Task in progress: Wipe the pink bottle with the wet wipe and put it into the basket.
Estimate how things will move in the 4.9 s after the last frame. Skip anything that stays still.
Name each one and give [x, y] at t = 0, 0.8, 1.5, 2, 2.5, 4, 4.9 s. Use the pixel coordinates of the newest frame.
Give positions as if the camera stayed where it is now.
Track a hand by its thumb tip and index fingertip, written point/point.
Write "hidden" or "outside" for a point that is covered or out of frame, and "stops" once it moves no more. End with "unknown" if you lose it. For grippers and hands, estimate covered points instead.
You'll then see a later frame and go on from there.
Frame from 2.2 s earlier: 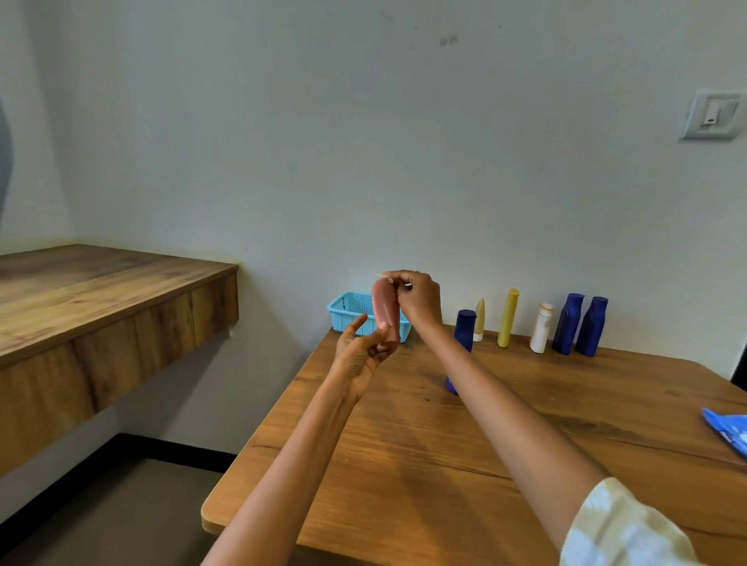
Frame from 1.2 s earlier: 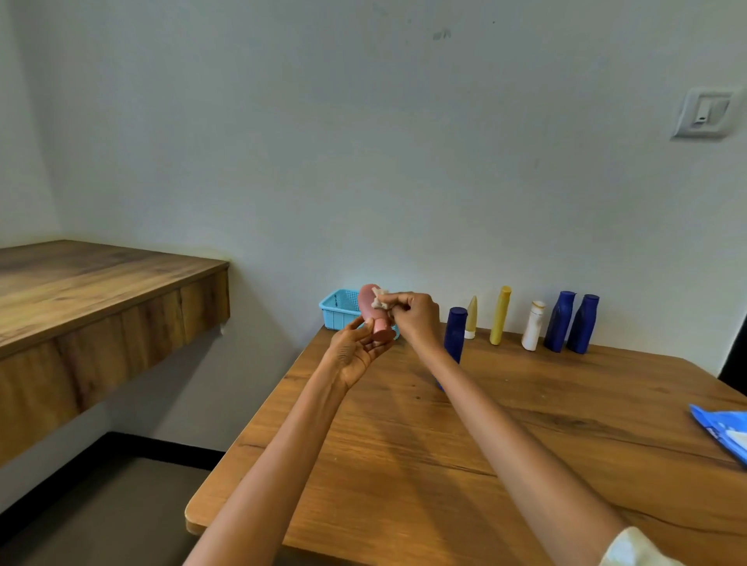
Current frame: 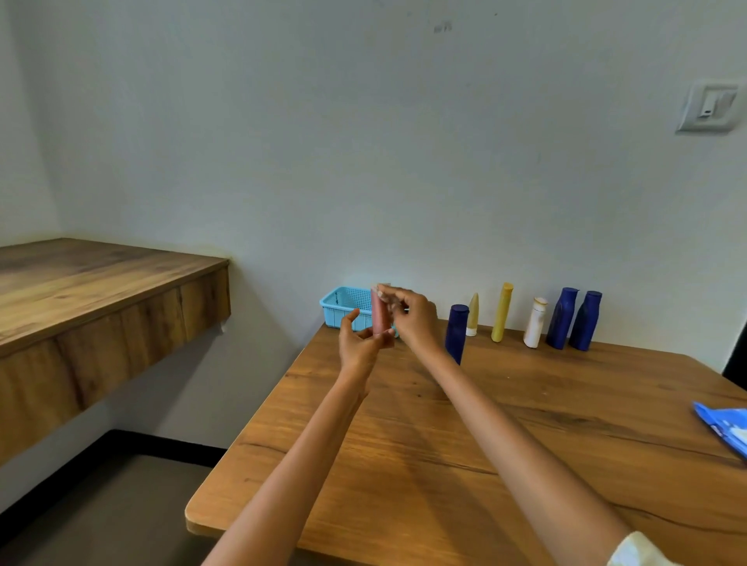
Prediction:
crumpled wet wipe: [389, 299] [381, 325] [390, 342] [392, 344] [394, 300] [398, 330] [398, 268]
left hand: [393, 334]/[360, 310] [381, 331]/[361, 324] [378, 331]/[365, 327] [391, 329]/[359, 294] [392, 325]/[356, 299] [390, 323]/[357, 295] [387, 327]/[388, 319]
right hand: [389, 301]/[381, 285] [386, 338]/[384, 320] [400, 339]/[392, 333] [391, 332]/[390, 332] [394, 308]/[393, 300] [391, 300]/[391, 311] [406, 276]/[401, 265]

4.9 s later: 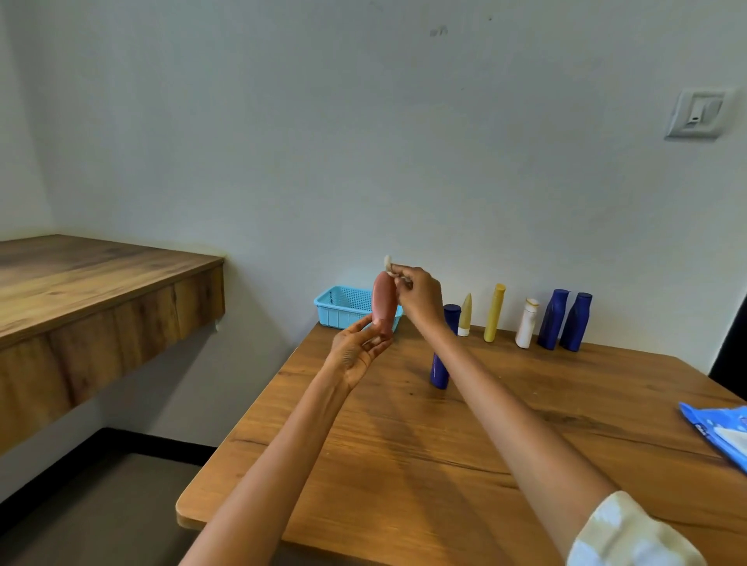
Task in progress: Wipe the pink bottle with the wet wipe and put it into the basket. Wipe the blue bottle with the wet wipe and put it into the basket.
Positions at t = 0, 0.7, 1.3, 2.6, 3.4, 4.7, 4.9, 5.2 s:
pink bottle: [384, 305] [376, 298] [327, 262] [346, 298] stops
crumpled wet wipe: [391, 267] [380, 295] [364, 275] [363, 294] [369, 266] [442, 273] [424, 258] [431, 271]
dark blue bottle: [445, 347] [445, 347] [445, 347] [445, 347] [445, 347] [429, 303] [431, 290] [419, 292]
left hand: [380, 325]/[381, 318] [383, 317]/[381, 310] [341, 280]/[320, 274] [345, 311]/[339, 291] [351, 285]/[338, 259] [416, 275]/[422, 271] [417, 261]/[423, 260] [408, 263]/[414, 264]
right hand: [399, 276]/[394, 265] [391, 298]/[382, 291] [362, 272]/[361, 278] [347, 279]/[360, 289] [368, 264]/[365, 259] [445, 272]/[451, 258] [419, 253]/[428, 242] [424, 266]/[431, 257]

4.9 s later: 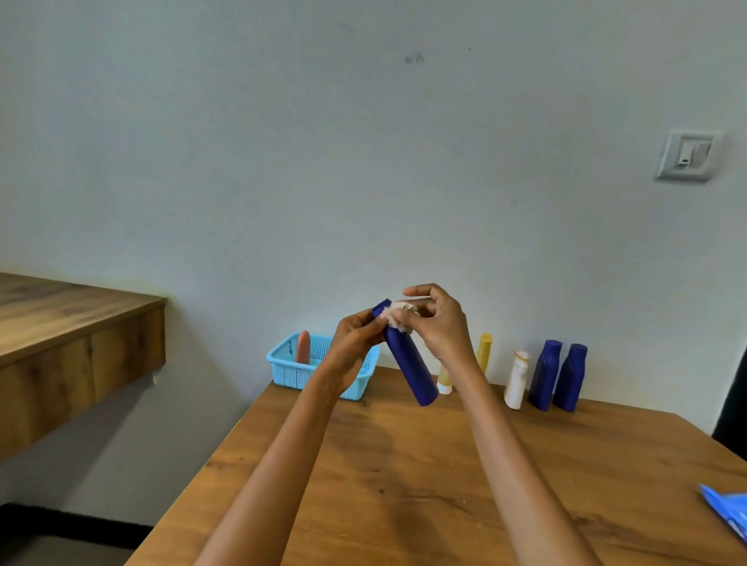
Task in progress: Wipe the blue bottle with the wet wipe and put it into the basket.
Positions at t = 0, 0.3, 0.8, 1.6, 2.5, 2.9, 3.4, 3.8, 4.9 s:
crumpled wet wipe: [399, 314] [407, 327] [392, 323] [384, 325] [393, 348] [389, 355] [375, 354] [378, 340] [392, 335]
dark blue bottle: [407, 355] [393, 355] [389, 352] [372, 347] [375, 342] [371, 341] [356, 326] [366, 335] [380, 354]
left hand: [390, 317]/[398, 313] [379, 318]/[387, 317] [375, 313]/[380, 316] [368, 311]/[361, 307] [364, 308]/[364, 298] [359, 306]/[360, 297] [344, 299]/[335, 291] [348, 304]/[346, 295] [374, 321]/[378, 306]
right hand: [392, 308]/[404, 294] [399, 321]/[407, 311] [385, 316]/[389, 313] [381, 319]/[390, 307] [393, 341]/[394, 337] [392, 343]/[384, 341] [377, 337]/[373, 344] [380, 328]/[376, 322] [396, 329]/[390, 325]

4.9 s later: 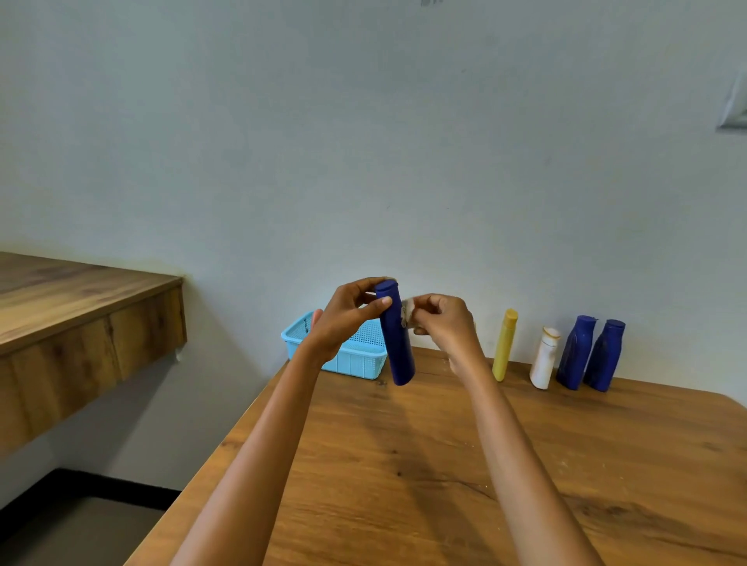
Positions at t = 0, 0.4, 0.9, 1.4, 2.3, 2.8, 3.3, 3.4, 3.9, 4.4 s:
crumpled wet wipe: [409, 313] [399, 301] [410, 305] [405, 315] [414, 286] [405, 281] [396, 297] [399, 314] [391, 309] [379, 295]
dark blue bottle: [396, 333] [395, 335] [403, 342] [392, 329] [409, 340] [394, 324] [398, 327] [391, 325] [389, 319] [377, 309]
left hand: [388, 299]/[392, 282] [391, 298]/[388, 286] [392, 307]/[396, 293] [395, 295]/[385, 284] [400, 303]/[401, 289] [397, 290]/[379, 257] [393, 294]/[391, 269] [389, 291]/[388, 270] [377, 283]/[376, 265] [361, 277]/[359, 261]
right hand: [412, 306]/[406, 302] [400, 305]/[398, 295] [413, 300]/[411, 293] [402, 301]/[402, 302] [416, 286]/[414, 276] [411, 280]/[417, 263] [403, 288]/[407, 278] [401, 302]/[402, 296] [385, 300]/[388, 297] [377, 310]/[377, 297]

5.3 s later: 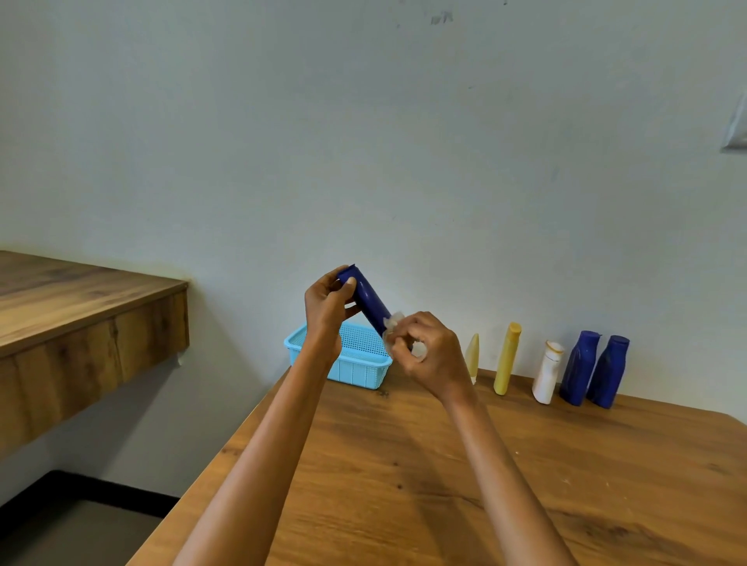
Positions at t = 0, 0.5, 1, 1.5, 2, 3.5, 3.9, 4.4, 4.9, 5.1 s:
crumpled wet wipe: [397, 328] [394, 300] [405, 302] [408, 298] [398, 338] [401, 313] [413, 339] [405, 361] [403, 341] [400, 313]
dark blue bottle: [371, 306] [395, 340] [385, 345] [396, 329] [370, 311] [390, 324] [388, 317] [391, 316] [393, 317] [388, 323]
left hand: [352, 285]/[348, 271] [387, 301]/[390, 286] [391, 316]/[400, 289] [390, 295]/[388, 273] [355, 284]/[346, 267] [381, 303]/[383, 279] [374, 297]/[374, 272] [383, 299]/[384, 270] [394, 305]/[386, 280] [389, 302]/[376, 282]
right hand: [391, 338]/[389, 336] [401, 307]/[395, 283] [393, 310]/[401, 283] [409, 296]/[401, 284] [401, 334]/[388, 341] [404, 306]/[393, 295] [412, 329]/[401, 332] [414, 356]/[403, 356] [405, 341]/[392, 337] [411, 313]/[398, 299]

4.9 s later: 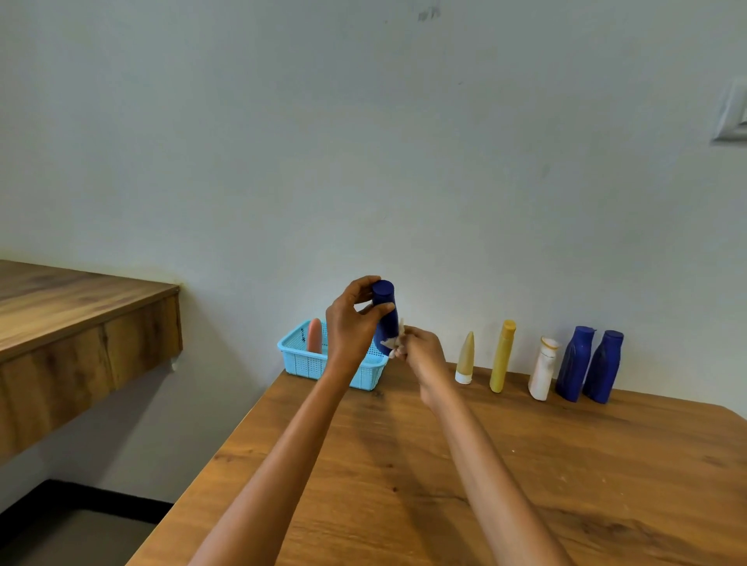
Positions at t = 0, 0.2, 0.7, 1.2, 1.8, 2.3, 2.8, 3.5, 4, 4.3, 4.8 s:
crumpled wet wipe: [397, 341] [392, 313] [384, 322] [390, 303] [395, 287] [416, 285] [407, 343] [403, 354] [398, 322] [395, 318] [386, 326]
dark blue bottle: [385, 317] [381, 323] [362, 310] [382, 327] [394, 338] [394, 344] [390, 330] [375, 316] [337, 276] [327, 304] [325, 322]
left hand: [387, 305]/[378, 280] [381, 302]/[368, 283] [354, 285]/[334, 274] [372, 296]/[361, 281] [387, 308]/[388, 285] [406, 311]/[393, 272] [386, 299]/[381, 268] [375, 302]/[372, 272] [335, 251]/[327, 229] [335, 279]/[331, 269] [330, 298]/[325, 289]
right hand: [398, 341]/[385, 337] [404, 313]/[390, 299] [386, 346]/[385, 315] [395, 316]/[398, 293] [403, 302]/[396, 281] [423, 291]/[414, 282] [409, 331]/[389, 340] [411, 342]/[400, 345] [398, 326]/[396, 316] [394, 325]/[394, 316] [386, 330]/[385, 322]

